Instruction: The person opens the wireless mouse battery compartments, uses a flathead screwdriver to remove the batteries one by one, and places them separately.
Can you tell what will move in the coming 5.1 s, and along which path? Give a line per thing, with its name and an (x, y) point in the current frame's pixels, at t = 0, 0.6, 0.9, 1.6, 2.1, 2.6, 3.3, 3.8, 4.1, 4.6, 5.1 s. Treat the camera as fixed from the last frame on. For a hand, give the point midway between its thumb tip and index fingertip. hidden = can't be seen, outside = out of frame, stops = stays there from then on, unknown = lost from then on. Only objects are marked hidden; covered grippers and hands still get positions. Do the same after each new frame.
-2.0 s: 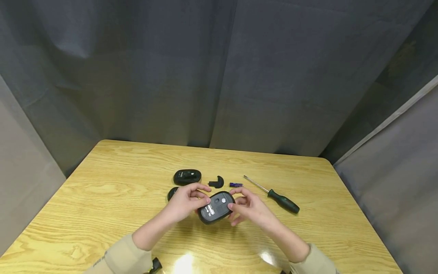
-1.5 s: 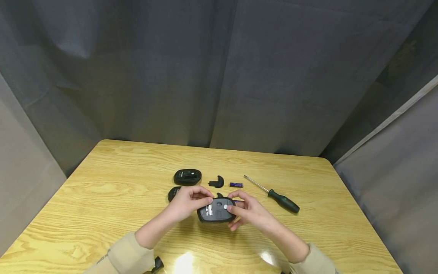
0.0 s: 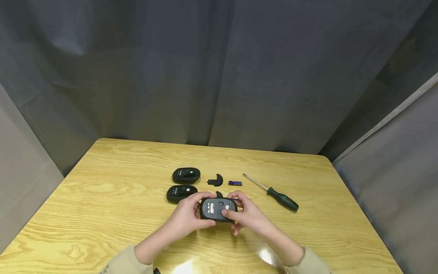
black wireless mouse: (219, 209) (218, 213) (219, 213) (214, 211) (210, 213) (197, 198) (193, 196) stops
black curved battery cover: (232, 214) (232, 215) (232, 216) (229, 218) (229, 219) (226, 221) (218, 227) stops
blue AA battery: hidden hidden hidden (216, 216) (212, 217) (203, 202) (199, 200) (200, 200) (198, 199) stops
left hand: (221, 207) (222, 210) (222, 211) (218, 210) (213, 211) (201, 198) (197, 195) (197, 196) (196, 195) (194, 192) (194, 191)
right hand: (230, 204) (228, 207) (229, 208) (231, 204) (235, 205) (234, 208) (226, 215) (224, 217) (224, 218) (227, 212) (241, 201)

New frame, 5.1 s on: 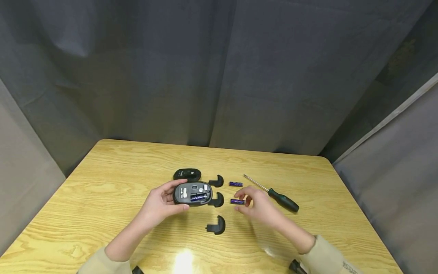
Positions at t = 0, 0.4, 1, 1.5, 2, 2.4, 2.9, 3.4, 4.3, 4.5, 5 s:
green-handled flathead screwdriver: (272, 193) (272, 193) (272, 193) (272, 193) (272, 192) (272, 192) (272, 191) (276, 183) (277, 176) (273, 178) (263, 189)
right hand: (241, 202) (257, 193) (275, 188) (277, 188) (275, 191) (275, 191) (276, 190) (279, 183) (280, 176) (277, 179) (267, 189)

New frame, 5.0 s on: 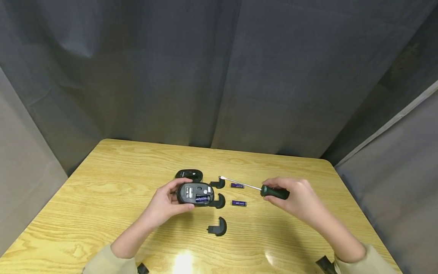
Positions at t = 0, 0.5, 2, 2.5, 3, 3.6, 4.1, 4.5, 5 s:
green-handled flathead screwdriver: (265, 190) (257, 200) (254, 199) (256, 197) (250, 201) (255, 191) (264, 186) (270, 185) (274, 186)
right hand: (269, 191) (261, 199) (258, 198) (260, 198) (255, 200) (259, 192) (268, 186) (273, 184) (278, 184)

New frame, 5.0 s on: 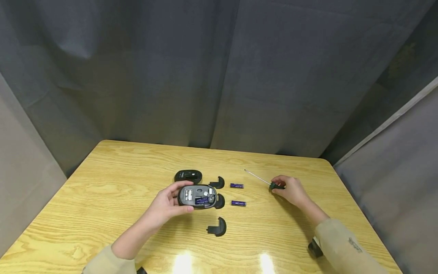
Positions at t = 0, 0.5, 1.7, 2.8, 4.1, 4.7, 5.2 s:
black wireless mouse: (198, 196) (198, 197) (199, 196) (200, 198) (207, 201) stops
blue AA battery: (202, 200) (202, 201) (203, 201) (204, 201) (213, 205) (216, 205) (221, 201)
left hand: (200, 194) (200, 195) (201, 194) (203, 195) (211, 197) stops
right hand: (277, 184) (277, 184) (275, 178) (259, 179) (228, 202) (229, 204) (236, 200)

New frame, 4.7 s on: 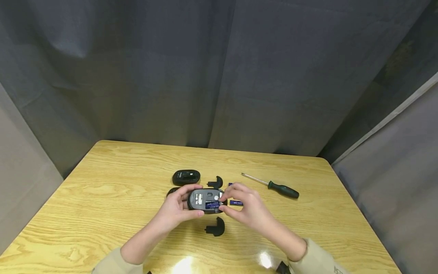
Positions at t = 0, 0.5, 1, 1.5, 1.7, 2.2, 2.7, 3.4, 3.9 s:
black wireless mouse: (207, 201) (204, 200) (194, 203) (188, 215) (186, 217) (183, 219) stops
blue AA battery: (214, 205) (219, 201) (230, 204) (236, 213) (237, 217) (239, 223) stops
left hand: (210, 197) (207, 196) (197, 201) (193, 212) (191, 214) (188, 216) (187, 218) (184, 219) (182, 217)
right hand: (226, 204) (234, 200) (243, 203) (248, 211) (249, 215) (250, 220) stops

